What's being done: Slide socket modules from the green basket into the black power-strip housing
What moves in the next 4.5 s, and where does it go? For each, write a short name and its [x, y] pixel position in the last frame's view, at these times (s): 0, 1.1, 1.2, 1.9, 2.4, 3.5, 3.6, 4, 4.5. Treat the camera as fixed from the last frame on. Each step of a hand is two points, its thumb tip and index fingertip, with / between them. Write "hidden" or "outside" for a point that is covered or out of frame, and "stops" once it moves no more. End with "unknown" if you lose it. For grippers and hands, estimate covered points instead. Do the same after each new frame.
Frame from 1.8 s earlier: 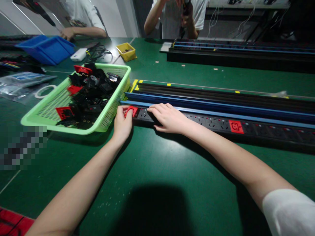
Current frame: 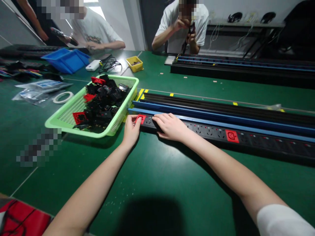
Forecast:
long blue channel housing: [229, 121] [229, 121] [229, 121] [239, 127] [245, 125] [245, 120] [243, 121] [234, 141] [235, 173]
red socket module: [140, 119] [149, 118] [149, 118] [146, 118] stops
left hand: [141, 118]/[139, 118] [151, 123]/[147, 114] [156, 119]/[156, 115] [154, 115]/[158, 115] [161, 108]/[159, 110] [176, 110]/[171, 108] [181, 113]/[175, 110] [176, 151]/[179, 146] [159, 165]/[163, 163]
right hand: [159, 131]/[153, 120] [198, 140]/[200, 124] [198, 140]/[200, 124] [199, 140]/[203, 125] [220, 119]/[205, 122] [236, 113]/[221, 116] [246, 116]/[231, 118] [254, 147]/[255, 145] [237, 184]/[248, 184]

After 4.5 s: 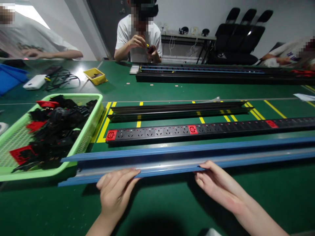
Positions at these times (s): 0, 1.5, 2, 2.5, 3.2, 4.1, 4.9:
long black power strip: [201, 130] [200, 130] [195, 123] [192, 118] [191, 113] stops
long blue channel housing: [197, 158] [201, 143] [201, 143] [201, 143] [201, 143] [196, 146] [197, 131]
left hand: [135, 175]/[138, 172] [139, 142]/[134, 130] [137, 134]/[132, 122] [137, 126]/[132, 113] [138, 121]/[132, 108] [135, 161]/[137, 143] [137, 135]/[138, 122]
right hand: [196, 166]/[203, 164] [205, 137]/[200, 123] [199, 129]/[199, 108] [195, 124]/[194, 106] [193, 120]/[193, 105] [189, 163]/[190, 140] [183, 139]/[183, 123]

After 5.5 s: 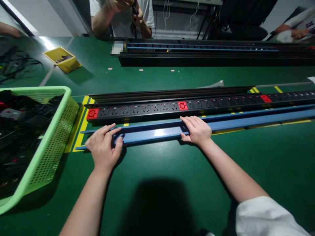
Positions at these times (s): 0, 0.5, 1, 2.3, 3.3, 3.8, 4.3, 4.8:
black socket module: hidden hidden hidden hidden hidden hidden [0, 105] [78, 141]
red socket module: [2, 107] [2, 107] [2, 107] outside outside outside stops
left hand: [120, 138]/[119, 129] [130, 141]/[124, 136] [127, 139]/[126, 135] [16, 104]/[11, 103] [40, 124]/[30, 117] unknown
right hand: [179, 133]/[180, 118] [181, 130]/[181, 117] [176, 134]/[172, 125] [91, 131]/[98, 130] [121, 147]/[112, 140] [121, 146]/[114, 139] stops

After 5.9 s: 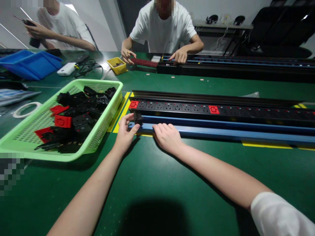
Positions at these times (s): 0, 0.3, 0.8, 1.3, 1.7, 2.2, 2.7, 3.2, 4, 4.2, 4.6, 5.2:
black socket module: [137, 119] [136, 119] [121, 121] [121, 119] [125, 119] stops
left hand: [140, 125]/[134, 115] [139, 123]/[131, 117] [127, 118]/[115, 119] [118, 117]/[115, 114] [120, 117]/[119, 112] [121, 118]/[119, 113] [122, 117]/[120, 113] [123, 117]/[120, 114] stops
right hand: [156, 132]/[155, 130] [157, 133]/[156, 129] [156, 136]/[151, 121] [156, 136]/[151, 122] stops

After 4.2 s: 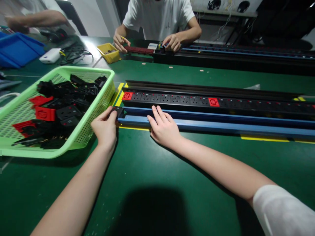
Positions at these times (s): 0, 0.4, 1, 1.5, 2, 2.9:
black socket module: [118, 112] [119, 112] [119, 113] [118, 113] [128, 114] [138, 114]
left hand: [117, 111]/[112, 107] [117, 111]/[111, 107] [117, 111]/[112, 108] [116, 111]/[110, 108] [124, 112]/[119, 112] [132, 114]/[133, 115]
right hand: [153, 129]/[149, 117] [153, 129]/[149, 117] [153, 129]/[149, 117] [153, 129]/[149, 117] [152, 129]/[149, 116] [144, 125]/[147, 107]

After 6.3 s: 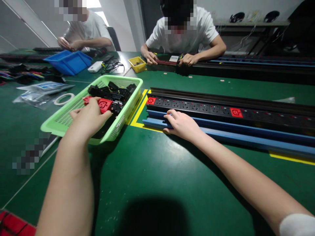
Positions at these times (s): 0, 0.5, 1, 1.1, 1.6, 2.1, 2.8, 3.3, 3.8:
red socket module: [103, 105] [144, 110] [136, 112] [138, 112] [141, 113] [141, 114] [142, 114] [143, 115] [154, 117]
left hand: [110, 111]/[100, 100] [150, 115]/[139, 102] [140, 112]/[136, 106] [137, 112]/[135, 107] [140, 113]/[139, 109] [139, 114]/[139, 111] [141, 113]/[141, 108] [143, 114]/[143, 111] [153, 117]/[150, 115]
right hand: [166, 129]/[166, 118] [166, 129]/[164, 118] [165, 129]/[163, 117] [165, 129]/[163, 117] [166, 129]/[163, 117] [165, 128]/[163, 118] [165, 129]/[163, 118] [166, 129]/[163, 118] [166, 129]/[164, 110]

